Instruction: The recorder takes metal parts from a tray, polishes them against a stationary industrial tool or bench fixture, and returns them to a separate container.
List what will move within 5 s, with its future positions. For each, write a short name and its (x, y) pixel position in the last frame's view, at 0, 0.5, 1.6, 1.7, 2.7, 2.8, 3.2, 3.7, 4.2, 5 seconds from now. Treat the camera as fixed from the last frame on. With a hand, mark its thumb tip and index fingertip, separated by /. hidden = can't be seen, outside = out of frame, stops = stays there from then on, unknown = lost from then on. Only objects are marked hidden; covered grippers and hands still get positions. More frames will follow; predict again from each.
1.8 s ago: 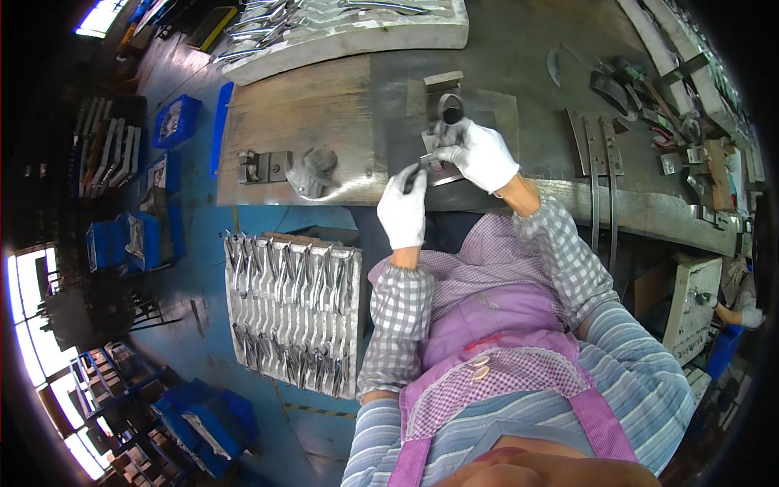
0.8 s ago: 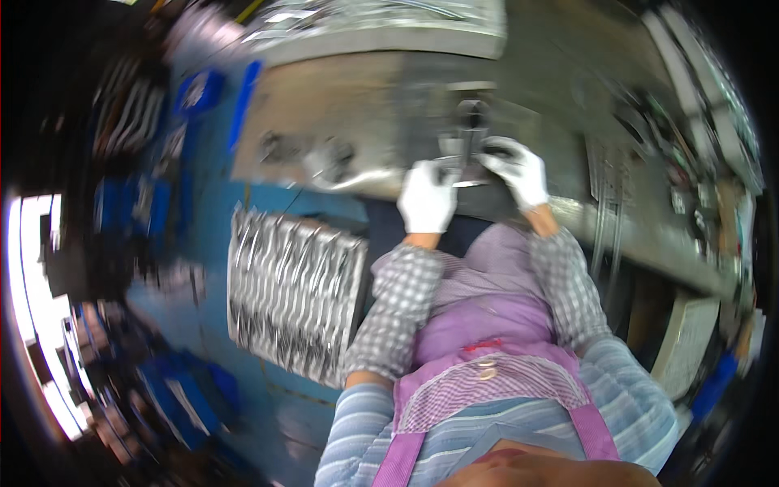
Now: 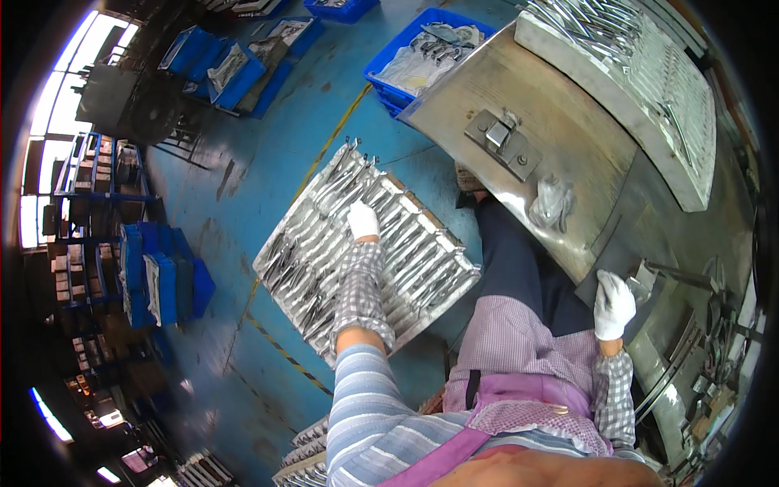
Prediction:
chrome metal spout tube: (355, 183) (371, 175) (642, 260) (642, 260) (586, 329) (576, 305) (371, 178) hidden hidden hidden
chrome metal spout tube: hidden hidden hidden hidden hidden hidden hidden (327, 183) (326, 209) (672, 301)
left hand: (365, 209)/(365, 208) (376, 182)/(366, 176) (620, 285)/(613, 276) (619, 284)/(611, 275) (598, 304)/(595, 289) (579, 325)/(580, 293) (375, 183)/(367, 169) (326, 207)/(323, 206) (336, 214)/(334, 211) (594, 322)/(595, 314)
right hand: (604, 284)/(602, 274) (603, 291)/(602, 280) (640, 299)/(647, 284) (636, 302)/(644, 291) (613, 310)/(613, 300) (585, 321)/(575, 314) (587, 279)/(584, 272) (582, 280)/(578, 271) (583, 276)/(580, 269) (647, 300)/(649, 295)

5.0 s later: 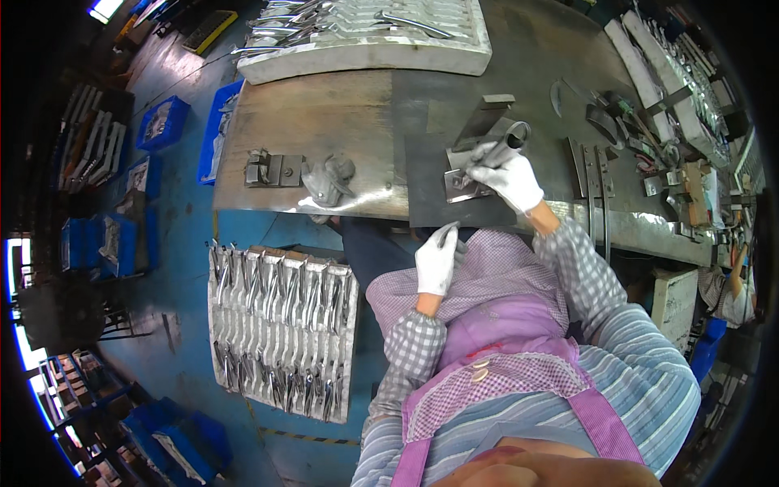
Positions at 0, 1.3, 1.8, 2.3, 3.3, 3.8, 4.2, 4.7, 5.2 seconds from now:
chrome metal spout tube: (502, 149) (450, 155) (460, 152) (376, 237) hidden hidden hidden hidden hidden
chrome metal spout tube: hidden hidden hidden hidden (220, 265) (461, 207) (473, 147) (447, 159) (454, 157)
left hand: (453, 230)/(453, 222) (448, 186)/(434, 188) (458, 184)/(441, 188) (387, 244)/(375, 233) (220, 261)/(221, 268) (446, 277)/(454, 262) (452, 194)/(443, 186) (452, 192)/(434, 197) (450, 192)/(433, 195)
right hand: (471, 172)/(473, 166) (479, 191)/(480, 181) (483, 184)/(485, 174) (400, 254)/(395, 248) (407, 202)/(398, 198) (449, 228)/(451, 222) (465, 176)/(463, 160) (479, 196)/(480, 182) (481, 192)/(483, 181)

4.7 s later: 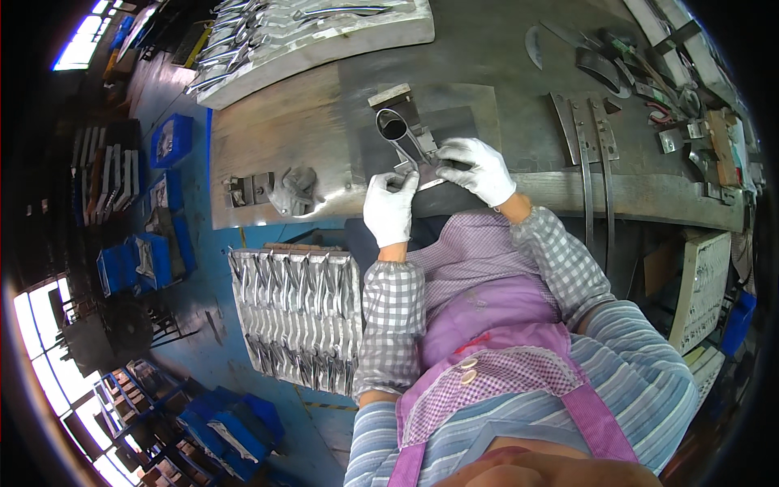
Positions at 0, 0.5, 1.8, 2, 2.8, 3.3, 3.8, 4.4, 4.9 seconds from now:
chrome metal spout tube: (403, 141) (409, 139) (340, 251) (262, 279) hidden hidden hidden hidden hidden
chrome metal spout tube: hidden hidden hidden hidden (244, 289) (392, 231) (431, 127) (412, 140) (411, 139)
left hand: (415, 176)/(400, 182) (413, 175)/(398, 181) (359, 261)/(342, 232) (263, 276)/(257, 271) (242, 299)/(244, 300) (398, 252)/(394, 240) (410, 174)/(401, 170) (412, 172)/(398, 176) (414, 173)/(399, 179)
right hand: (444, 176)/(442, 161) (443, 173)/(442, 160) (357, 242)/(339, 248) (373, 187)/(360, 187) (376, 189)/(364, 187) (377, 259)/(379, 252) (412, 161)/(420, 144) (446, 177)/(442, 171) (442, 165)/(440, 155)

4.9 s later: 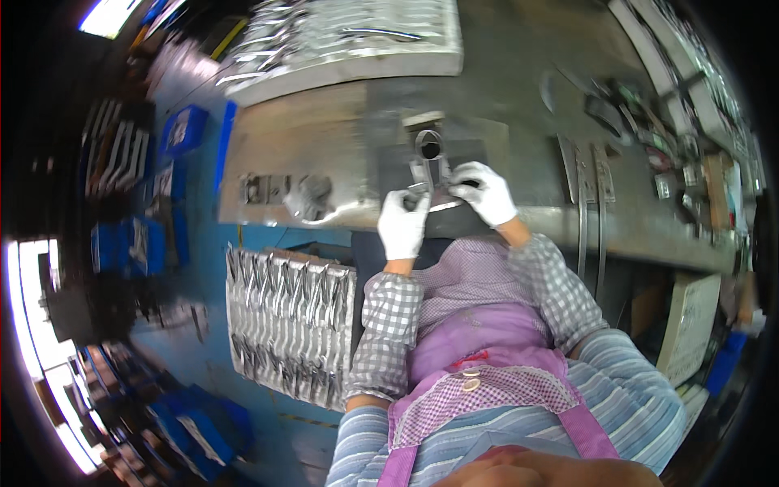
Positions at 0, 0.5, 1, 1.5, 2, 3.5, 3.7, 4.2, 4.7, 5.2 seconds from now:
chrome metal spout tube: (431, 163) (354, 230) hidden hidden hidden hidden hidden hidden hidden hidden
chrome metal spout tube: hidden hidden (236, 256) (235, 253) (358, 254) (435, 162) (431, 163) (443, 165) (397, 246) (233, 275)
left hand: (429, 195)/(414, 198) (360, 239)/(356, 231) (242, 285)/(242, 284) (231, 247)/(234, 253) (375, 307)/(383, 290) (434, 195)/(420, 199) (432, 195)/(416, 199) (438, 194)/(421, 198) (390, 229)/(403, 217) (235, 273)/(228, 270)
right hand: (455, 191)/(454, 182) (374, 258)/(368, 244) (385, 186)/(373, 183) (386, 191)/(376, 187) (347, 271)/(340, 263) (460, 206)/(459, 191) (459, 199)/(463, 185) (463, 192)/(470, 184) (407, 227)/(386, 228) (365, 212)/(353, 208)

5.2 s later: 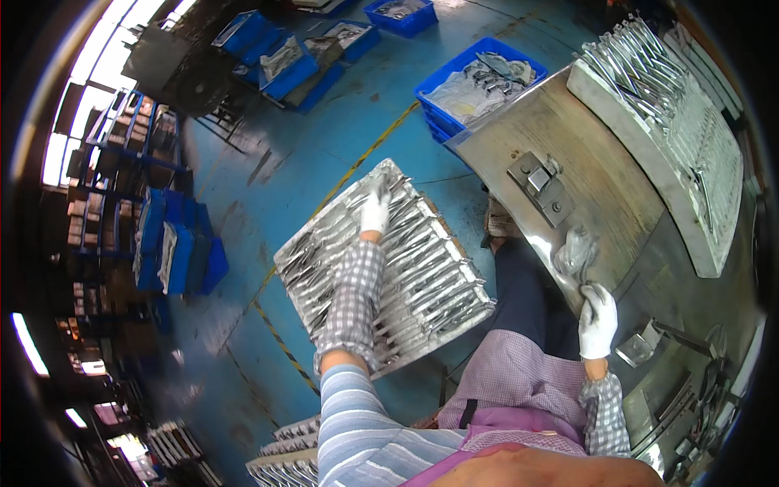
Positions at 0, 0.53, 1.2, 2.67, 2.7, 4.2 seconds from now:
chrome metal spout tube: hidden hidden (370, 351) (665, 330) (667, 327) (379, 355)
left hand: (387, 192)/(381, 180) (383, 180)/(380, 175) (356, 349)/(353, 341) (627, 343)/(626, 330) (634, 343)/(633, 329) (380, 360)/(379, 349)
right hand: (590, 304)/(588, 291) (592, 310)/(590, 297) (603, 298)/(599, 283) (648, 341)/(655, 334) (648, 341)/(654, 333) (541, 362)/(534, 356)

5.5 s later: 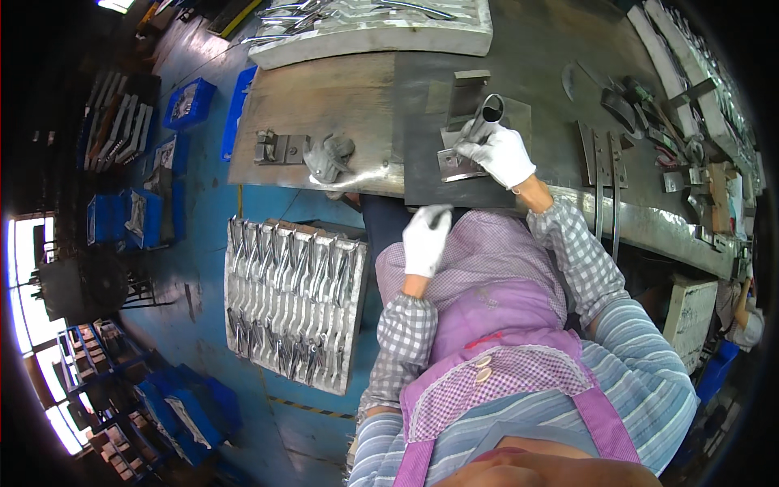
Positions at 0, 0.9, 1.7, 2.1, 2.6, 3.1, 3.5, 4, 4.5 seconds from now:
chrome metal spout tube: (482, 125) (456, 131) (336, 374) hidden hidden hidden hidden hidden hidden
chrome metal spout tube: hidden hidden (321, 371) (319, 358) (345, 292) (483, 115) (465, 122) (469, 121) (365, 271)
left hand: (446, 214)/(445, 207) (455, 163)/(439, 169) (335, 388)/(327, 385) (330, 353)/(319, 351) (371, 320)/(371, 311) (444, 204)/(439, 188) (453, 164)/(443, 162) (459, 160)/(447, 157) (388, 279)/(371, 256)
right hand: (460, 143)/(468, 134) (479, 162)/(482, 151) (409, 263)/(401, 257) (429, 259)/(421, 254) (379, 277)/(379, 278) (463, 141)/(472, 131) (483, 168)/(485, 155) (489, 155)/(489, 145) (406, 257)/(387, 262)

